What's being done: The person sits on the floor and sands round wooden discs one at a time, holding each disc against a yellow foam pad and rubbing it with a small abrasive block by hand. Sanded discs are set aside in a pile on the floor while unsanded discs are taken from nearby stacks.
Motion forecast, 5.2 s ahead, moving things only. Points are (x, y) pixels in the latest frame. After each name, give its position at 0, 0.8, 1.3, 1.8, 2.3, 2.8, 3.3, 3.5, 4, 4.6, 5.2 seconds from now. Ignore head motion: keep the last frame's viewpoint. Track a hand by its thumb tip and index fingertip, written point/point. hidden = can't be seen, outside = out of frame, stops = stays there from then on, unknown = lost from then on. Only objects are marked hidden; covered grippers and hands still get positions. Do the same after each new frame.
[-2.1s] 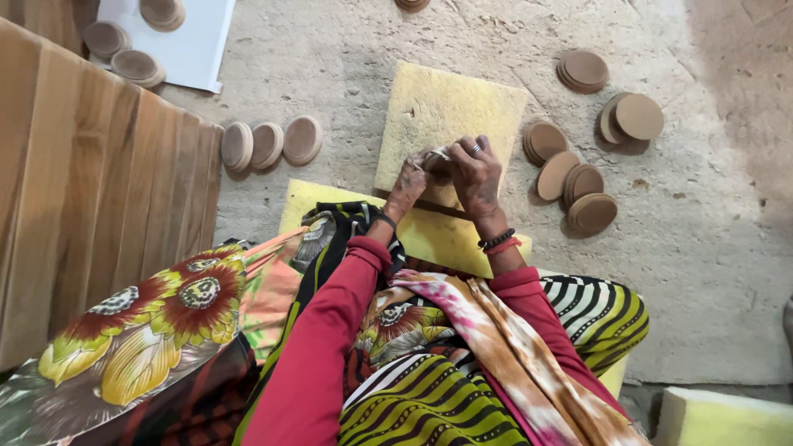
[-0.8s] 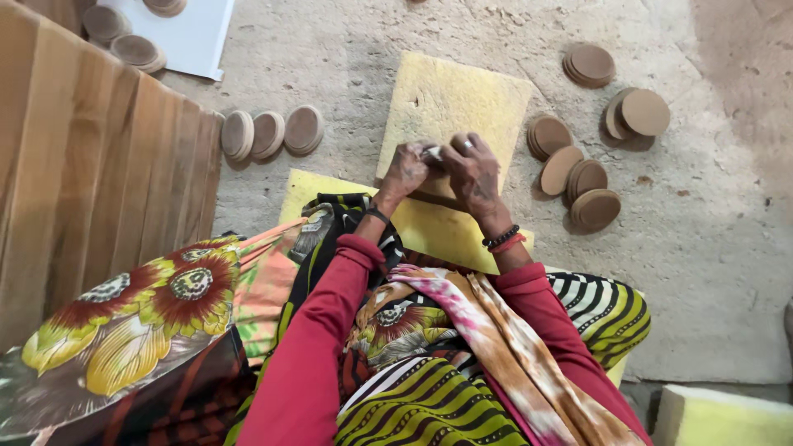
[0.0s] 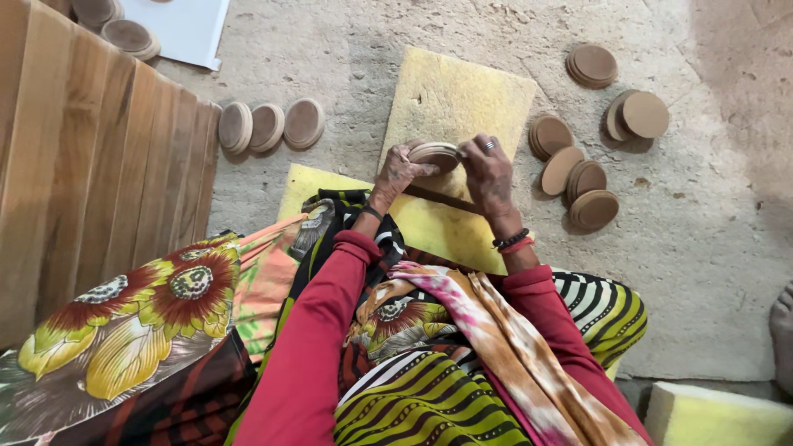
grey abrasive block: (462, 154) (462, 153) (436, 155) (450, 154) (430, 159) (455, 140) (452, 148) (451, 154) (454, 146) (462, 144) (462, 144)
left hand: (438, 171)/(432, 149) (437, 170)/(433, 149) (440, 161)/(430, 152) (442, 169)/(435, 158) (434, 164)/(434, 157) (444, 157)/(439, 139) (446, 163)/(444, 149) (448, 166)/(446, 153) (449, 155)/(450, 139) (449, 154)/(443, 137) (450, 162)/(447, 142)
right hand: (461, 153)/(462, 149) (462, 160)/(457, 154) (440, 160)/(439, 156) (451, 157)/(455, 154) (437, 165)/(432, 155) (455, 145)/(462, 134) (447, 153)/(434, 143) (454, 162)/(441, 148) (458, 154)/(445, 142) (466, 147)/(463, 136) (467, 146)/(459, 138)

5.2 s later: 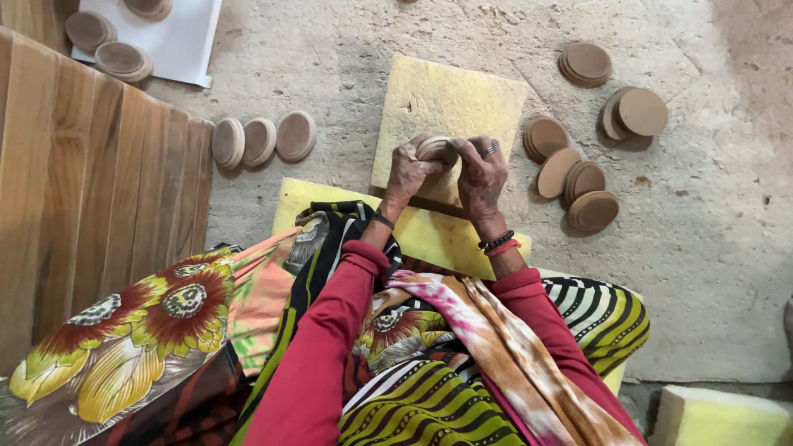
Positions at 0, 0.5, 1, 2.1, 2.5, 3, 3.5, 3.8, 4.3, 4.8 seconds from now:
left hand: (447, 166)/(444, 145) (436, 166)/(435, 148) (434, 164)/(437, 148) (431, 159)/(434, 142) (430, 164)/(427, 145) (433, 158)/(429, 142) (441, 165)/(436, 145) (441, 169)/(436, 148) (435, 169)/(431, 156) (430, 167)/(430, 153)
right hand: (463, 150)/(454, 142) (455, 153)/(447, 149) (447, 155)/(435, 151) (443, 163)/(433, 147) (454, 154)/(447, 147) (462, 149)/(454, 138) (463, 151)/(460, 146) (461, 149)/(455, 146) (454, 152)/(448, 148) (443, 160)/(435, 155)

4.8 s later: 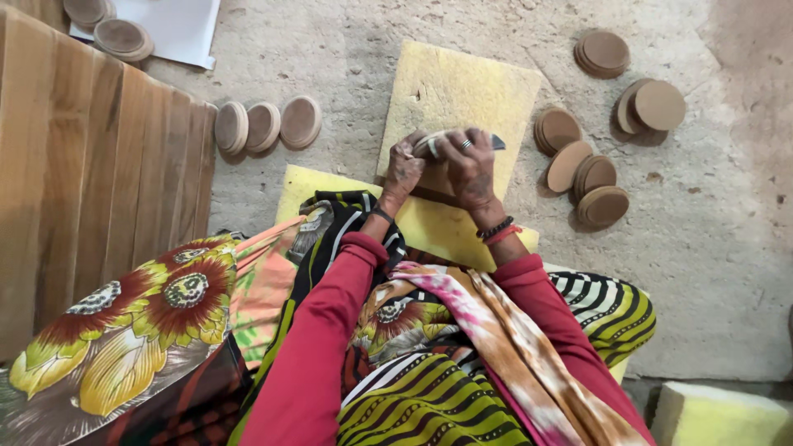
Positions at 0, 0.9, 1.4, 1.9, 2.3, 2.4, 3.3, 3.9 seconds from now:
pale-edged oval wooden disc stack: (431, 149) (442, 146) (440, 143) (441, 150) (445, 138) (447, 137) (434, 145) (436, 140)
grey abrasive block: (463, 144) (473, 141) (467, 137) (460, 146) (474, 129) (471, 130) (460, 149) (448, 139)
left hand: (435, 156)/(437, 141) (439, 151)/(446, 140) (448, 153)/(443, 142) (449, 160)/(445, 144) (457, 148)/(453, 129) (460, 148)/(455, 127) (445, 154)/(446, 139) (446, 150)/(447, 133)
right hand: (451, 150)/(443, 144) (455, 150)/(445, 140) (469, 140)/(468, 136) (462, 151)/(452, 144) (472, 134)/(472, 131) (473, 132)/(471, 128) (442, 153)/(436, 143) (446, 145)/(444, 140)

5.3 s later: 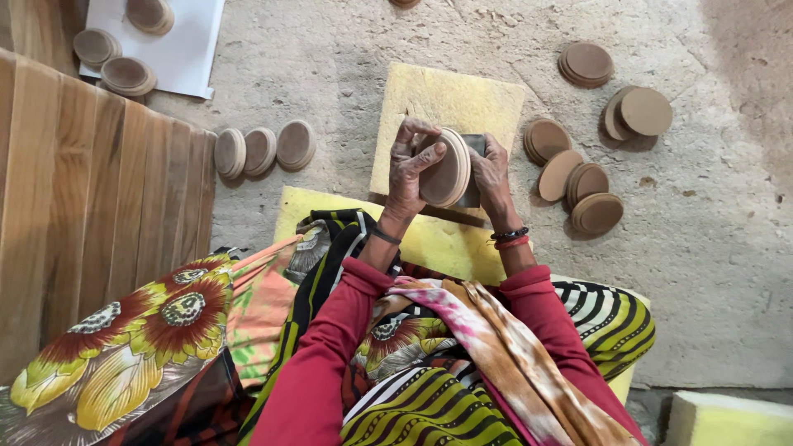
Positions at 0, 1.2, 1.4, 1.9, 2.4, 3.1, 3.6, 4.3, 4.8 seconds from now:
pale-edged oval wooden disc stack: (444, 167) (425, 166) (431, 166) (437, 162) (437, 168) (441, 175) stops
grey abrasive block: (472, 168) (450, 175) (456, 166) (434, 182) (467, 197) (449, 205) (452, 196) (445, 211) (445, 205)
left hand: (443, 149)/(431, 134) (441, 172)/(436, 151) (446, 171)/(441, 150) (440, 165)/(448, 150) (450, 175)/(448, 153) (447, 181)/(443, 157) (444, 182)/(439, 157) (449, 187)/(442, 160) (445, 190)/(441, 162)
right hand: (461, 144)/(463, 144) (454, 174)/(450, 157) (458, 171)/(454, 157) (436, 181)/(428, 167) (458, 165)/(461, 172) (453, 172)/(453, 173) (452, 165)/(455, 171) (447, 180)/(452, 185) (447, 175)/(451, 179)

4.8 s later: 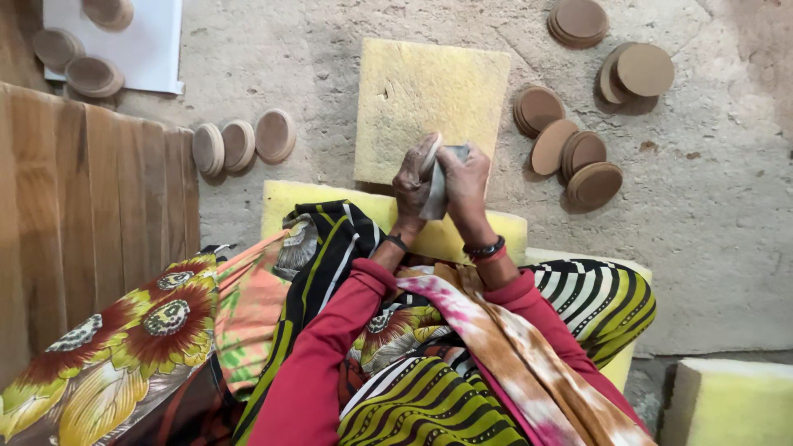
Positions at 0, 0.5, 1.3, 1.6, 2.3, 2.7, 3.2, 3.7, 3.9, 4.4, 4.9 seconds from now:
pale-edged oval wooden disc stack: (429, 155) (403, 145) (390, 147) (238, 128) (246, 136) stops
grey abrasive block: (440, 181) (450, 162) (454, 162) (446, 160) (424, 151) (412, 155) (466, 128) (504, 141) (487, 131) (492, 123) (488, 106)
brown oval wooden disc stack: (553, 147) (553, 147) (553, 147) (553, 147) (553, 147) (540, 152) (419, 94) (432, 131) (436, 139) (428, 115) (428, 114)
left hand: (439, 166)/(432, 136) (413, 146)/(400, 121) (378, 124)/(372, 115) (223, 144)/(231, 126) (530, 145)/(530, 144) (535, 149)/(530, 140) (419, 71)/(426, 65) (432, 137)/(435, 117) (436, 141)/(420, 114) (426, 109)/(412, 91) (437, 123)/(434, 115)
right hand: (440, 150)/(445, 154) (445, 130)/(445, 135) (440, 129)/(446, 136) (438, 130)/(446, 137) (426, 174)/(436, 171) (432, 173)/(439, 165) (464, 108)/(465, 90) (510, 106)/(504, 98) (480, 127)/(484, 87) (509, 108)/(483, 98) (491, 131)/(494, 94)

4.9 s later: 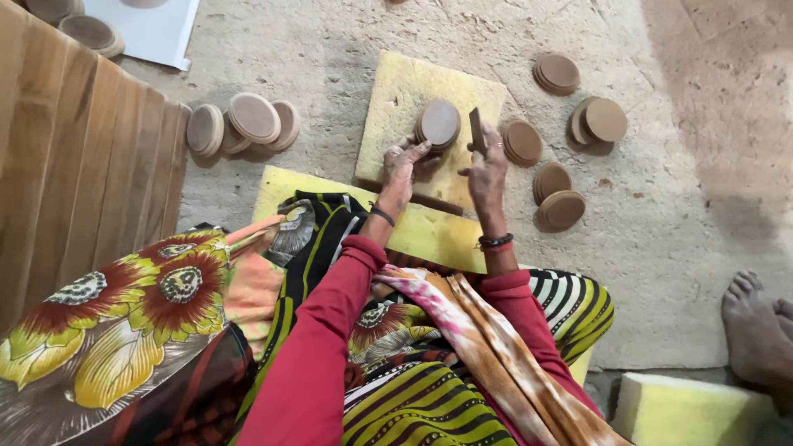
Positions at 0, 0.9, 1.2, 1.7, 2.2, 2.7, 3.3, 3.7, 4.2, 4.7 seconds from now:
grey abrasive block: (477, 133) (445, 122) (446, 165) (450, 170) (453, 167) (455, 151) (453, 163) (463, 129) (451, 128) (445, 130)
left hand: (428, 142)/(426, 135) (431, 143)/(432, 152) (434, 149)/(435, 159) (437, 155)/(436, 165) (434, 148)/(433, 158) (434, 145)/(432, 155) (436, 145)/(432, 155) (435, 142)/(434, 153) stops
right hand: (478, 155)/(483, 123) (457, 137)/(446, 96) (454, 185)/(449, 147) (457, 197)/(452, 156) (466, 202)/(460, 156) (461, 181)/(459, 137) (459, 194)/(458, 151) (473, 146)/(465, 101) (471, 145)/(449, 106) (465, 145)/(448, 109)

